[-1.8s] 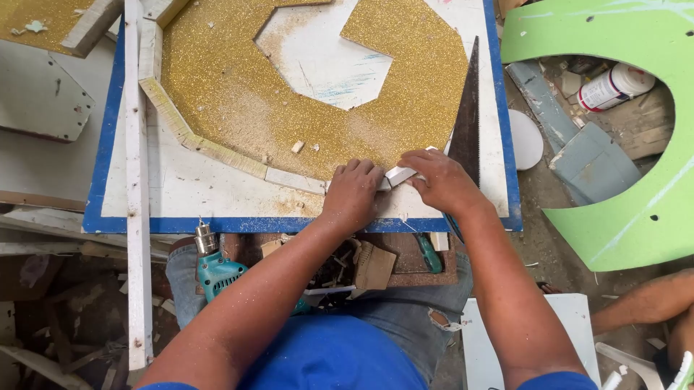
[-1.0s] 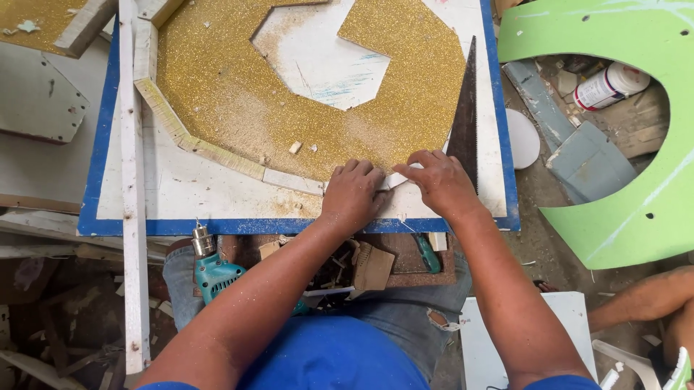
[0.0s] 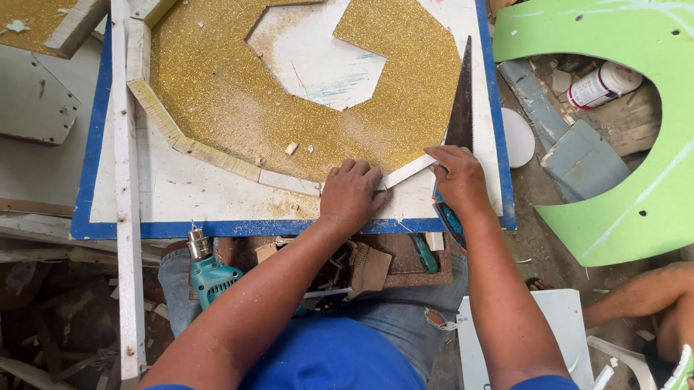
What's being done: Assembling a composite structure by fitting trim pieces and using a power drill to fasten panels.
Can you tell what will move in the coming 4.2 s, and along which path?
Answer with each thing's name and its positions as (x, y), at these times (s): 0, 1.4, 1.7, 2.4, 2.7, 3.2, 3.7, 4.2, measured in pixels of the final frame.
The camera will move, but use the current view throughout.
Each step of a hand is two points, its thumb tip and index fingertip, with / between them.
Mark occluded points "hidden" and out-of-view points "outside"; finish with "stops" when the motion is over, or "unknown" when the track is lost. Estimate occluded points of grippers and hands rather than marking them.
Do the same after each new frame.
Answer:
short white wooden trim piece: (410, 170) (407, 171) (409, 170) (410, 170) (409, 171) (410, 171) (420, 147) (418, 155)
right hand: (433, 168)/(423, 150) (425, 172)/(425, 149) (441, 165)/(438, 138) (438, 162)/(429, 147) (433, 162)/(427, 147) (441, 169)/(440, 141) (417, 165)/(426, 146) (414, 149)/(434, 123)

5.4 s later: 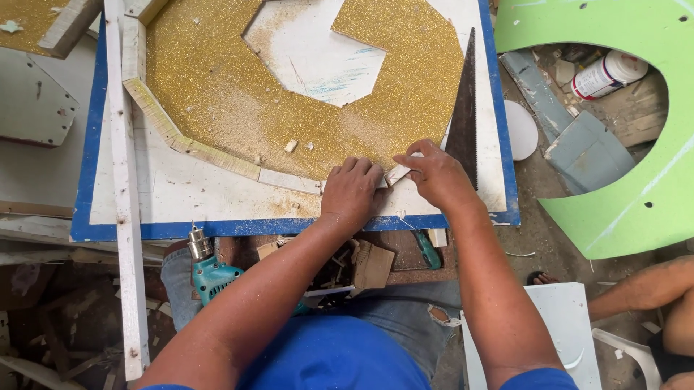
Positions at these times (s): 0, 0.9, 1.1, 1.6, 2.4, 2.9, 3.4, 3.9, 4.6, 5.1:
right hand: (412, 177)/(395, 162) (409, 167)/(398, 154) (413, 170)/(396, 151) (416, 172)/(402, 165) (432, 167)/(420, 147) (431, 166)/(428, 143) (428, 167)/(427, 148) (426, 169)/(428, 147) (422, 173)/(424, 149) (422, 173)/(431, 144)

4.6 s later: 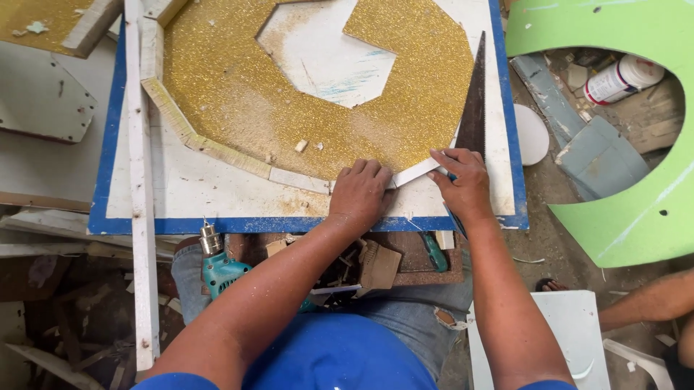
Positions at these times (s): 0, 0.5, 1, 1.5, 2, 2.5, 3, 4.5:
right hand: (430, 175)/(433, 151) (430, 174)/(440, 146) (430, 175)/(436, 150) (443, 172)/(442, 149) (446, 170)/(440, 145) (454, 166)/(442, 145) (456, 164)/(447, 140) (440, 167)/(440, 147)

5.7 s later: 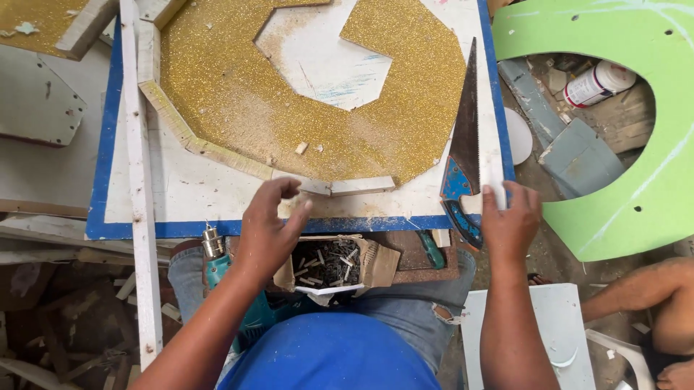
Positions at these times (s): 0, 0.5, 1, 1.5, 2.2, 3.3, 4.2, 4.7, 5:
short white wooden trim piece: (362, 185) (362, 185) (362, 185) (346, 188) hidden (407, 258) (421, 275) (433, 268) (392, 217)
short white wooden trim piece: (304, 183) (304, 183) (304, 183) (312, 185) (389, 195) (383, 198) (399, 215) (407, 237) (359, 197)
long white wooden strip: (141, 184) (141, 184) (141, 184) (141, 184) (139, 188) (152, 348) (39, 303) (28, 237) outside
left hand: (307, 203)/(297, 184) (216, 240)/(198, 218) (198, 242)/(177, 222) (291, 192)/(300, 166) (172, 181)/(131, 157) (157, 386)/(146, 367) (68, 286)/(79, 304) (55, 249)/(18, 253) (56, 183)/(15, 171)
right hand: (487, 189)/(505, 185) (455, 204)/(472, 179) (446, 223)/(462, 198) (344, 205)/(339, 170) (393, 227)/(395, 222) (391, 227)/(387, 227) (404, 241)/(405, 256) (414, 264)/(413, 252) (371, 217)/(373, 196)

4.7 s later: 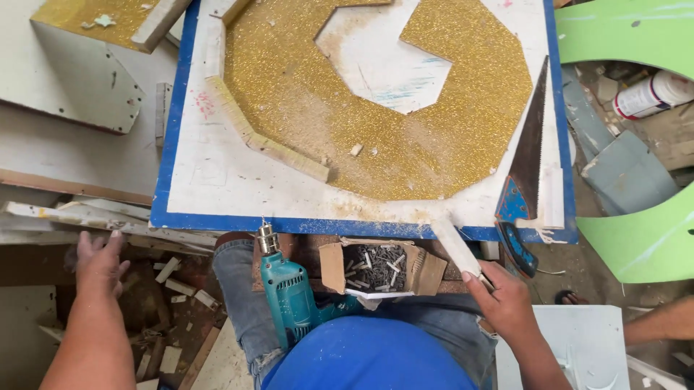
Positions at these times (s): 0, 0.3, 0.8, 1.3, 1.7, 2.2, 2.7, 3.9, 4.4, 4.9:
gold glitter cut-out panel: (349, 126) (349, 126) (348, 123) (360, 75) (362, 71) (356, 105) (352, 122) (371, 42) hidden hidden
short white wooden trim piece: (485, 282) (447, 227) (415, 223) (442, 236) (437, 225) (433, 243) hidden hidden (408, 224) (408, 223)
short white wooden trim piece: (457, 247) (414, 204) (380, 200) (417, 209) (413, 199) (402, 227) (376, 186) (412, 88) hidden hidden
long white wooden strip: (98, 222) (91, 234) stops
left hand: (115, 233)/(81, 235) (133, 173)/(101, 161) (317, 183)/(312, 164) (333, 128)/(317, 90) (313, 102)/(309, 91) (311, 156)/(310, 139) (321, 187)/(317, 160) (372, 95)/(354, 80) unknown
right hand: (468, 276)/(465, 264) (431, 226)/(431, 204) (396, 223)/(394, 206) (431, 234)/(433, 219) (428, 222)/(430, 205) (417, 243)/(414, 222) (399, 203)/(400, 183) (392, 223)/(397, 201) (394, 217)/(397, 202) (395, 219)/(397, 203)

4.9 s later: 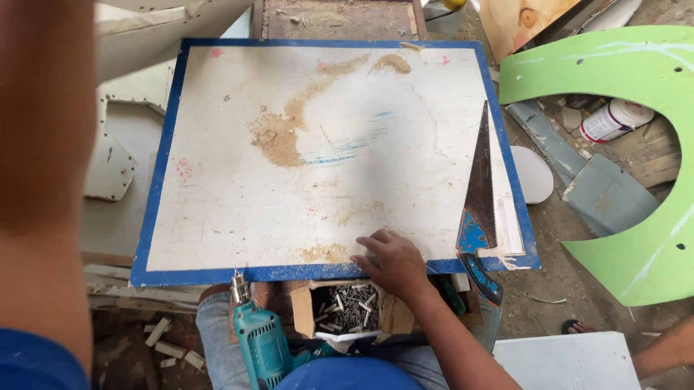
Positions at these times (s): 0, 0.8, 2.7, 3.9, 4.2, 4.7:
gold glitter cut-out panel: hidden hidden (229, 73) (312, 167) (315, 173) (321, 189)
short white wooden trim piece: (372, 260) (381, 266) (498, 232) stops
short white wooden trim piece: hidden hidden hidden (333, 214) (348, 221) (387, 235)
right hand: (354, 256)/(358, 241) (397, 273)/(382, 255) (495, 148)/(431, 100) (492, 158)/(481, 165) (353, 220)/(354, 219) (340, 226)/(362, 214)

